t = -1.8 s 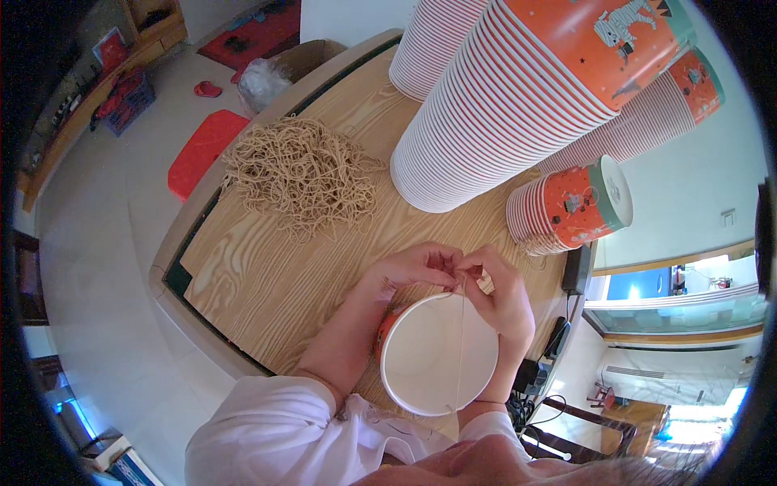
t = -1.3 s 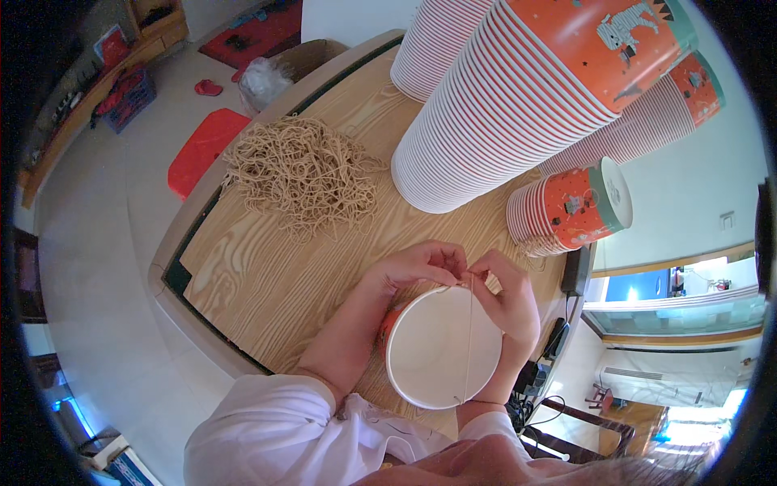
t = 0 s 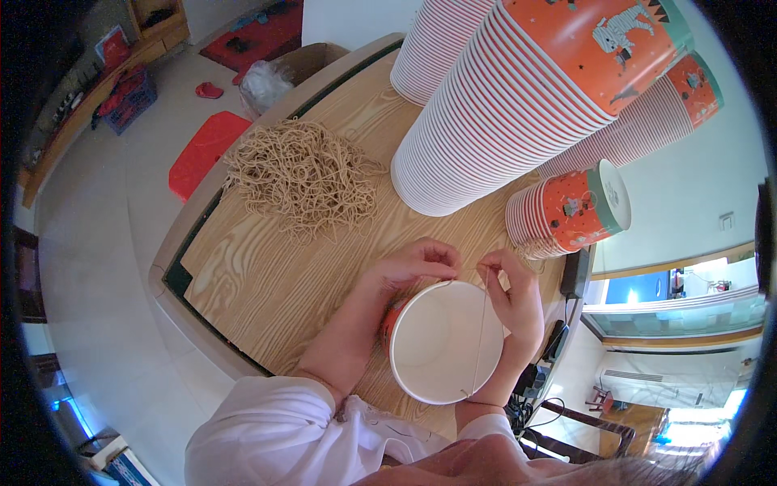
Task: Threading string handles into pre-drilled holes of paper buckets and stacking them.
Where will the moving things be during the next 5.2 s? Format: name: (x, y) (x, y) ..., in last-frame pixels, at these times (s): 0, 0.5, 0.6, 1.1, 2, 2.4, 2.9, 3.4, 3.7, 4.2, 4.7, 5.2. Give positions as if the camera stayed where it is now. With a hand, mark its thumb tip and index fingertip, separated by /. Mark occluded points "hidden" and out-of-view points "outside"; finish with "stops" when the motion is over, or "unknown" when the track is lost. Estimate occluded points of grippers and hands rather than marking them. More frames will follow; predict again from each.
orange paper bucket: (443, 340) (443, 341) (444, 342) (448, 350) (419, 361) (421, 308) (430, 320) (428, 344) stops
tan string handle: (483, 310) (479, 311) (484, 311) (498, 333) (486, 347) (482, 329) (477, 303) (468, 344) (459, 327) (453, 334) stops
left hand: (453, 274)/(456, 274) (449, 276)/(449, 276) (444, 280)/(446, 279) (448, 270)/(447, 269) (394, 318)/(390, 313) (381, 276)/(380, 264) (415, 316)/(426, 299) (433, 340)/(450, 322) (438, 351)/(458, 330) (436, 353)/(451, 337) (433, 355)/(446, 336) (431, 353)/(445, 340)
right hand: (488, 271)/(487, 264) (481, 271)/(480, 264) (484, 272)/(485, 265) (486, 294)/(481, 288) (479, 299)/(484, 290) (462, 292)/(460, 280) (464, 281)/(465, 270) (476, 351)/(477, 343) (458, 322)/(459, 312) stops

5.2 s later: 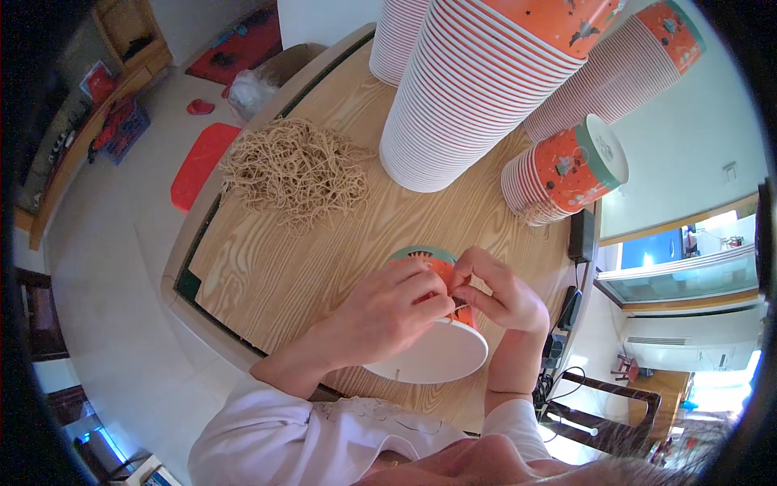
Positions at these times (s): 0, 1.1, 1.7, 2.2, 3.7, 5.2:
orange paper bucket: (432, 321) (627, 196) (613, 153) (585, 159) stops
orange paper bucket: (559, 15) (559, 15) (559, 15) (559, 15) outside hidden
tan string handle: (455, 307) (624, 275) (580, 192) hidden hidden hidden
left hand: (432, 326)/(443, 310) (591, 251)/(576, 155) (596, 146)/(591, 115) (563, 177)/(554, 136) (498, 2)/outside unknown
right hand: (456, 296)/(456, 287) (687, 261)/(689, 204) (614, 191)/(646, 178) (589, 206)/(619, 187) (594, 52)/(611, 19) unknown

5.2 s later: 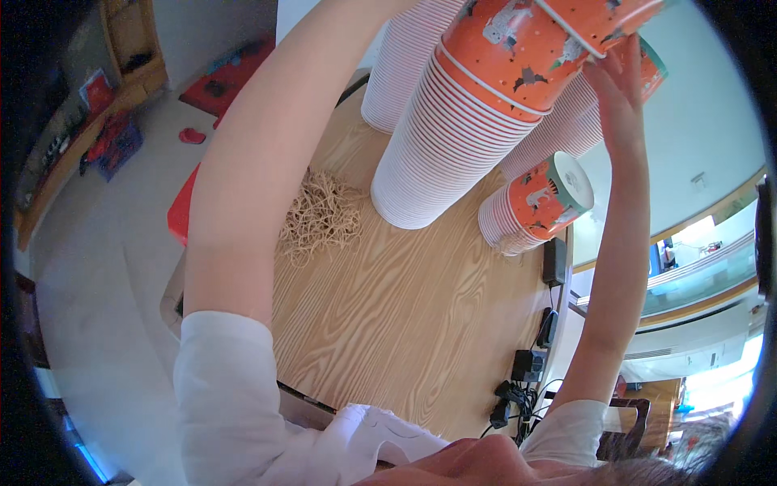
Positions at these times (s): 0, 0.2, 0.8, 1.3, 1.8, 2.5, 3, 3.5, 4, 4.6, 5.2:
orange paper bucket: (601, 17) (687, 30) (434, 295) stops
tan string handle: hidden hidden hidden hidden hidden hidden (457, 269) (468, 255) (467, 256) (460, 260) (467, 258)
right hand: (597, 60)/(630, 30) (668, 68)/(690, 50) (486, 282)/(490, 247) (478, 285)/(486, 253) (524, 405)/(586, 385) (494, 290)/(511, 261) (461, 274)/(463, 261) (487, 264)/(493, 255) (473, 263)/(480, 251) (470, 266)/(475, 258) (469, 259)/(467, 267)

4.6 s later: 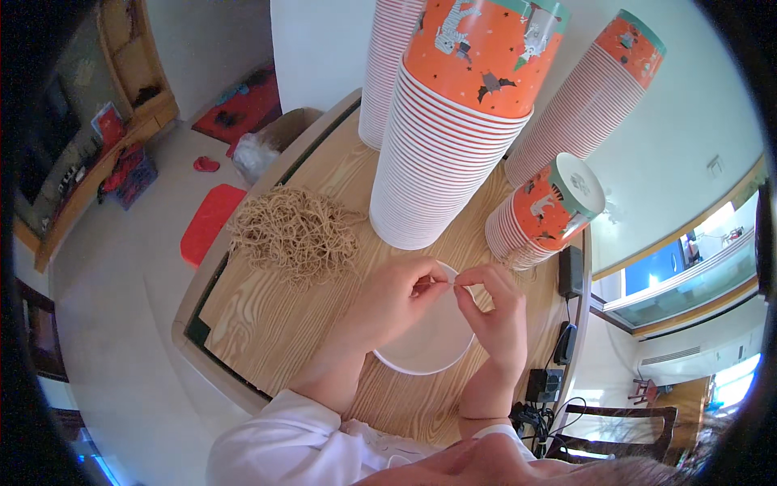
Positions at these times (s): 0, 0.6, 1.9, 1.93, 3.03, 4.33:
orange paper bucket: (425, 321) (425, 321) (413, 298) (413, 298) (413, 297) (429, 357)
tan string handle: (450, 283) (459, 281) (466, 273) (467, 273) (470, 280) (446, 300)
left hand: (447, 293)/(443, 281) (452, 287)/(447, 280) (449, 276)/(447, 269) (448, 273)/(445, 267) (452, 275)/(451, 272) (438, 305)/(433, 294)

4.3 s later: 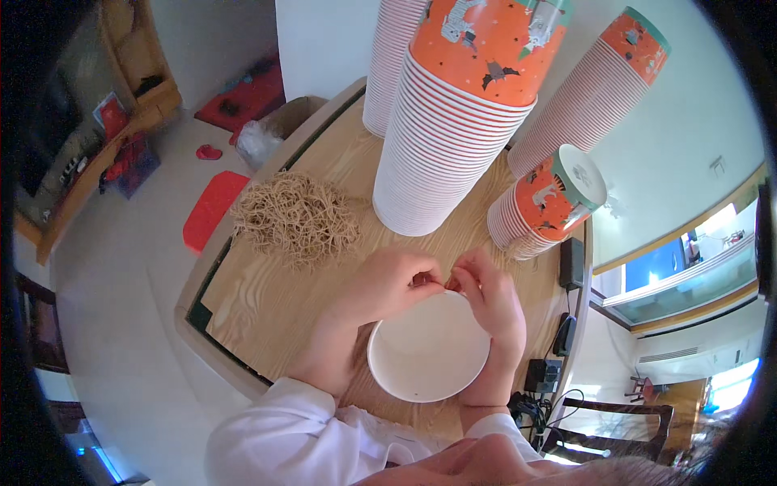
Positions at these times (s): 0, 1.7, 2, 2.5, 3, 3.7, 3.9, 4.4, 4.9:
orange paper bucket: (427, 345) (445, 355) stops
tan string handle: (446, 287) (490, 313) (493, 313) (495, 311) (491, 314) (478, 283) (465, 273) (455, 276) (460, 292)
left hand: (437, 291)/(433, 281) (500, 308)/(492, 306) (498, 313)/(490, 310) (493, 310)/(487, 309) (495, 311)/(489, 310) (470, 278)/(466, 274) (463, 281)/(461, 273) stops
right hand: (459, 270)/(462, 268) (590, 408)/(586, 405) (582, 398)/(579, 394) (573, 405)/(573, 402) (592, 412)/(596, 409) (490, 302)/(486, 292) (475, 283)/(470, 284) (465, 266)/(468, 274) (480, 296)/(482, 295)

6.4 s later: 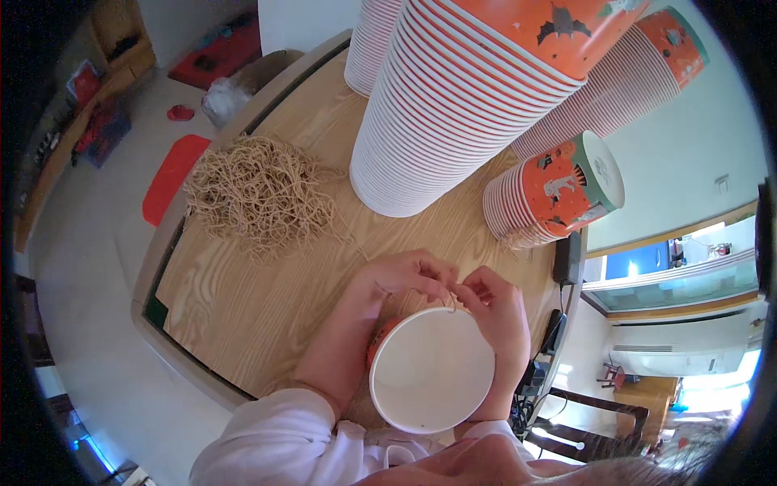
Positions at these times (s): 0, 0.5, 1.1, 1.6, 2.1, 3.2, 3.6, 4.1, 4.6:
tan string handle: (453, 298) (454, 299) (452, 297) (451, 302) (450, 301) (453, 301) (453, 300) (463, 287) (463, 278)
left hand: (442, 300)/(442, 305) (445, 297)/(466, 293) (451, 295)/(455, 294) (447, 302)/(452, 300) (447, 299)/(449, 299) (448, 292)/(457, 283) (451, 298)/(455, 293) (452, 282)/(456, 274) (455, 282)/(461, 272)
right hand: (459, 286)/(467, 288) (471, 300)/(474, 294) (456, 301)/(464, 292) (451, 305)/(462, 291) (453, 305)/(463, 289) (469, 307)/(461, 306) (473, 300)/(463, 301) (472, 287)/(470, 285) (466, 284)/(467, 283)

